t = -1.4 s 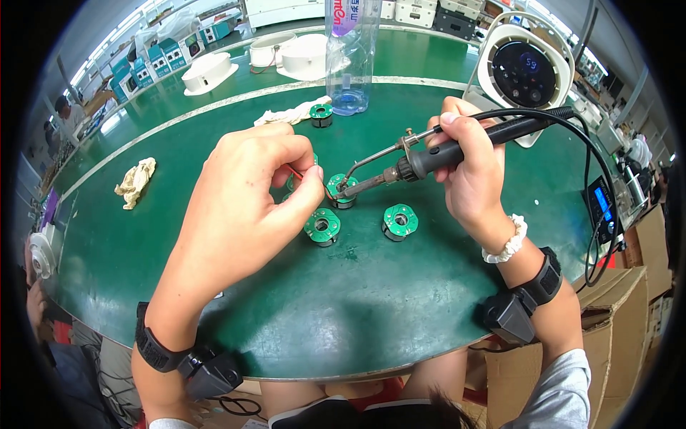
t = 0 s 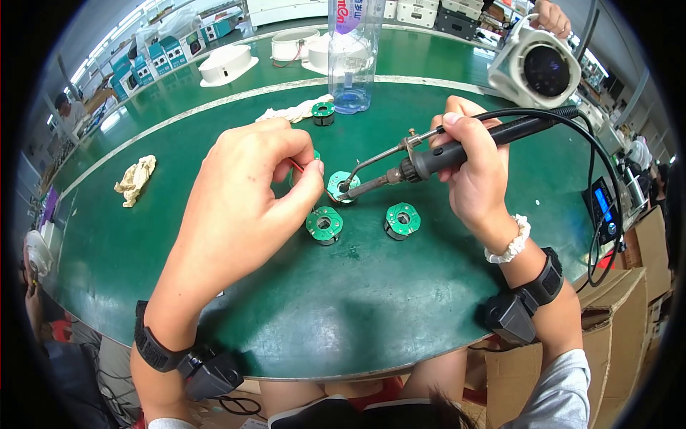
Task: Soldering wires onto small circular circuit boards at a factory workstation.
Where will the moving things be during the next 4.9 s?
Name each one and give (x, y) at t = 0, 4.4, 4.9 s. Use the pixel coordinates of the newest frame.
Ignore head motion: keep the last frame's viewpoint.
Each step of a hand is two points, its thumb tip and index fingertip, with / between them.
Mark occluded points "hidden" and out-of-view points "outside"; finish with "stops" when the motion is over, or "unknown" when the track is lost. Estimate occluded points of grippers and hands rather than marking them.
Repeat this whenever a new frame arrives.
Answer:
left hand: (304, 165)/(286, 169) (318, 180)/(299, 183) (320, 179)/(299, 187)
right hand: (450, 109)/(458, 148) (462, 112)/(468, 146) (465, 112)/(465, 143)

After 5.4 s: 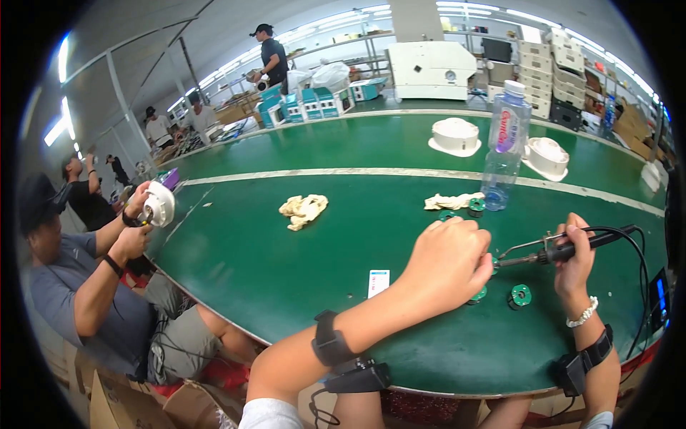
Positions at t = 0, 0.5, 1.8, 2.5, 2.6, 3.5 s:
right hand: (572, 222)/(569, 240) (575, 221)/(570, 235) (579, 220)/(572, 232) (579, 220)/(572, 230) (580, 220)/(572, 229) (584, 218)/(574, 218)

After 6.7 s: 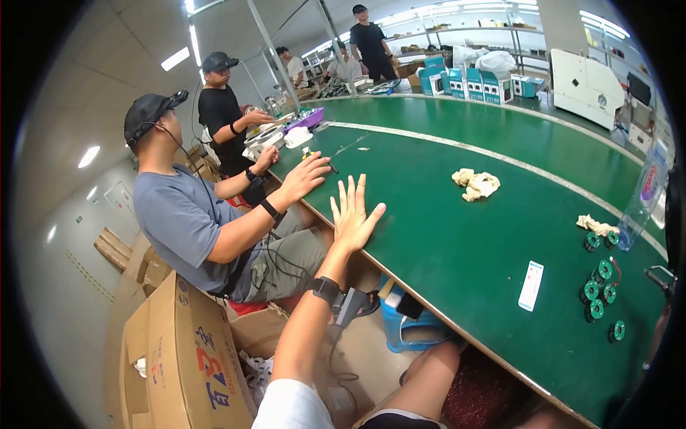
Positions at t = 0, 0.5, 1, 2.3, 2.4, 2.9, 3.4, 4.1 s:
red and black wire: hidden hidden hidden (605, 262) (605, 262) (605, 262) (609, 257) (622, 268)
left hand: (386, 208)/(361, 176) (396, 222)/(367, 187) (420, 235)/(389, 192) unknown

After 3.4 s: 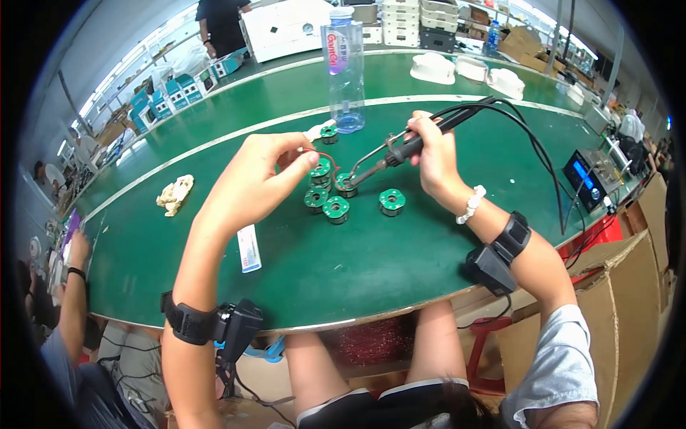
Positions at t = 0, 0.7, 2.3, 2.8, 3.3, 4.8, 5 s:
black soldering iron: (407, 150) (434, 145) hidden hidden hidden (407, 152) (406, 151)
red and black wire: (319, 153) (345, 150) (341, 147) (343, 148) hidden (302, 166) (302, 163)
left hand: (315, 158)/(306, 161) (322, 142)/(314, 146) (315, 147)/(303, 150) (315, 149)/(307, 151) (301, 141)/(295, 142) (295, 148)/(278, 156) (295, 148)/(278, 156)
right hand: (412, 117)/(408, 128) (438, 117)/(430, 120) unknown

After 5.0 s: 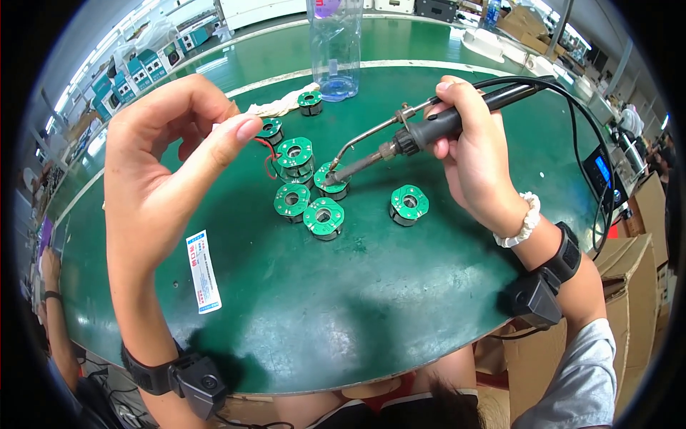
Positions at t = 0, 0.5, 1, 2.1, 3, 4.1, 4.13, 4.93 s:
black soldering iron: (432, 130) (475, 84) (467, 68) (527, 73) (574, 271) (544, 248) stops
crumpled cream rubber glove: (124, 196) (124, 196) (124, 196) (124, 196) (124, 196) (124, 196) (124, 196) (136, 184)
left hand: (248, 125)/(221, 142) (227, 101)/(210, 127) outside (167, 317)/(119, 286) (167, 320)/(128, 289) (165, 322)/(130, 289) (167, 321)/(131, 288) (137, 182)/(133, 167)
right hand: (444, 79)/(436, 109) (490, 52)/(479, 73) (497, 51)/(477, 58) (554, 48)/(545, 62) (574, 288)/(560, 255) (518, 298)/(552, 267) (517, 301)/(550, 273) (453, 419)/(463, 416)

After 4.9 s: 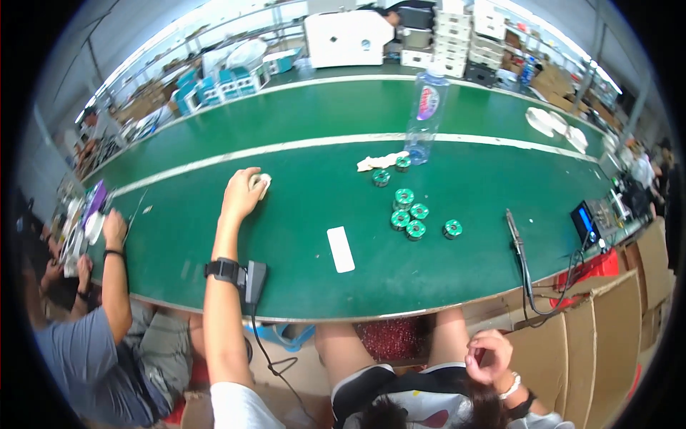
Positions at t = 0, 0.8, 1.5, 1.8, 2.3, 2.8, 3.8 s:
limp cream rubber glove: (379, 162) (359, 156) (340, 184) (347, 190) (343, 219) (432, 208) (494, 209)
round green circuit board: (416, 230) (416, 230) (416, 230) (416, 230) (416, 230) (416, 230) (515, 209)
round green circuit board: (419, 212) (419, 212) (419, 212) (419, 212) (419, 212) (419, 212) (496, 200)
left hand: (265, 184)/(259, 171) (324, 183)/(316, 154) (325, 175)/(327, 151) (327, 171)/(337, 155) (324, 192)/(338, 170) (328, 187)/(343, 177) (325, 188)/(340, 178)
right hand: (468, 350)/(474, 340) (359, 155)/(363, 146) (346, 169)/(348, 170) (354, 157)/(359, 161) (372, 219)/(367, 220) (422, 239)/(439, 231) (523, 190)/(504, 183)

